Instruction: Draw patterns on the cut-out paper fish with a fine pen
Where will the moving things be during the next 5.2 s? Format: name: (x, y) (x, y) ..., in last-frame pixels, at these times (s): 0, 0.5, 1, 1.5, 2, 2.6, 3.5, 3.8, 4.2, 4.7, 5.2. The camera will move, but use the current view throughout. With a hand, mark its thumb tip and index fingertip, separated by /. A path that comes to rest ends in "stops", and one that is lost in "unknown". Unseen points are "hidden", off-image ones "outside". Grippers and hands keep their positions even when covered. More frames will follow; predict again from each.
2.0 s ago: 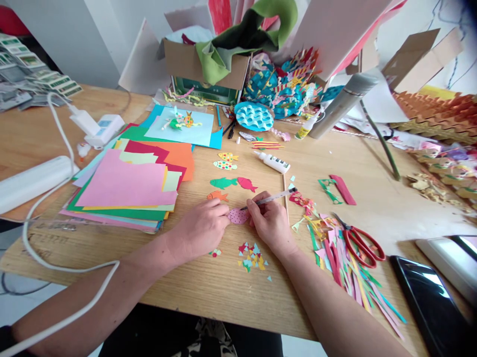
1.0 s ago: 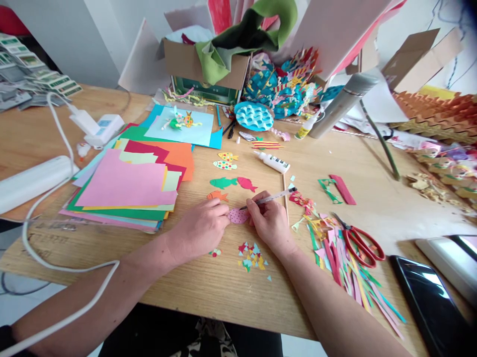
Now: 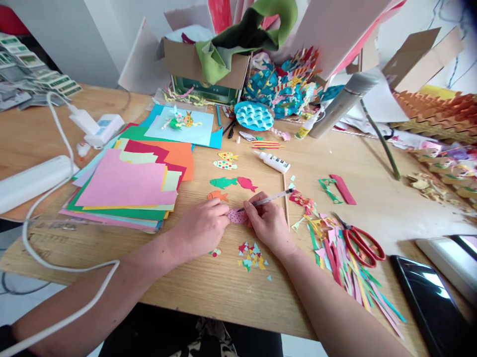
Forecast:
fine pen with clear barrel and black end: (265, 200) (265, 200) (264, 200) (267, 201) (262, 203) (262, 203) (282, 200) (276, 200) (264, 202) stops
right hand: (244, 201)/(248, 210) (243, 201)/(248, 209) (244, 201)/(248, 209) (245, 202)/(249, 212) (240, 205)/(245, 213) (241, 205)/(245, 213) (257, 198)/(259, 208) (253, 201)/(256, 211) (245, 207)/(249, 214) stops

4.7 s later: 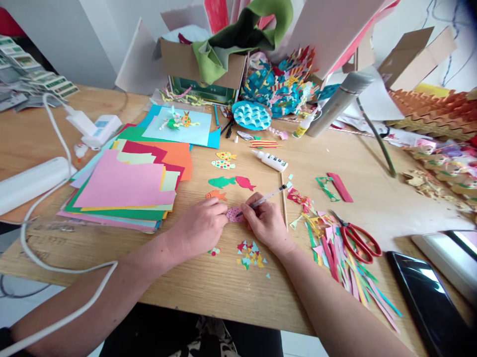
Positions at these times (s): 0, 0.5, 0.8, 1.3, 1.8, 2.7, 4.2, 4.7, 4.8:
fine pen with clear barrel and black end: (261, 201) (261, 200) (282, 196) (270, 196) (269, 196) (268, 197) stops
right hand: (242, 206)/(246, 213) (242, 205)/(247, 213) (259, 196)/(262, 205) (251, 201)/(255, 209) (251, 201)/(254, 209) (251, 201)/(255, 209) (250, 204)/(253, 211) stops

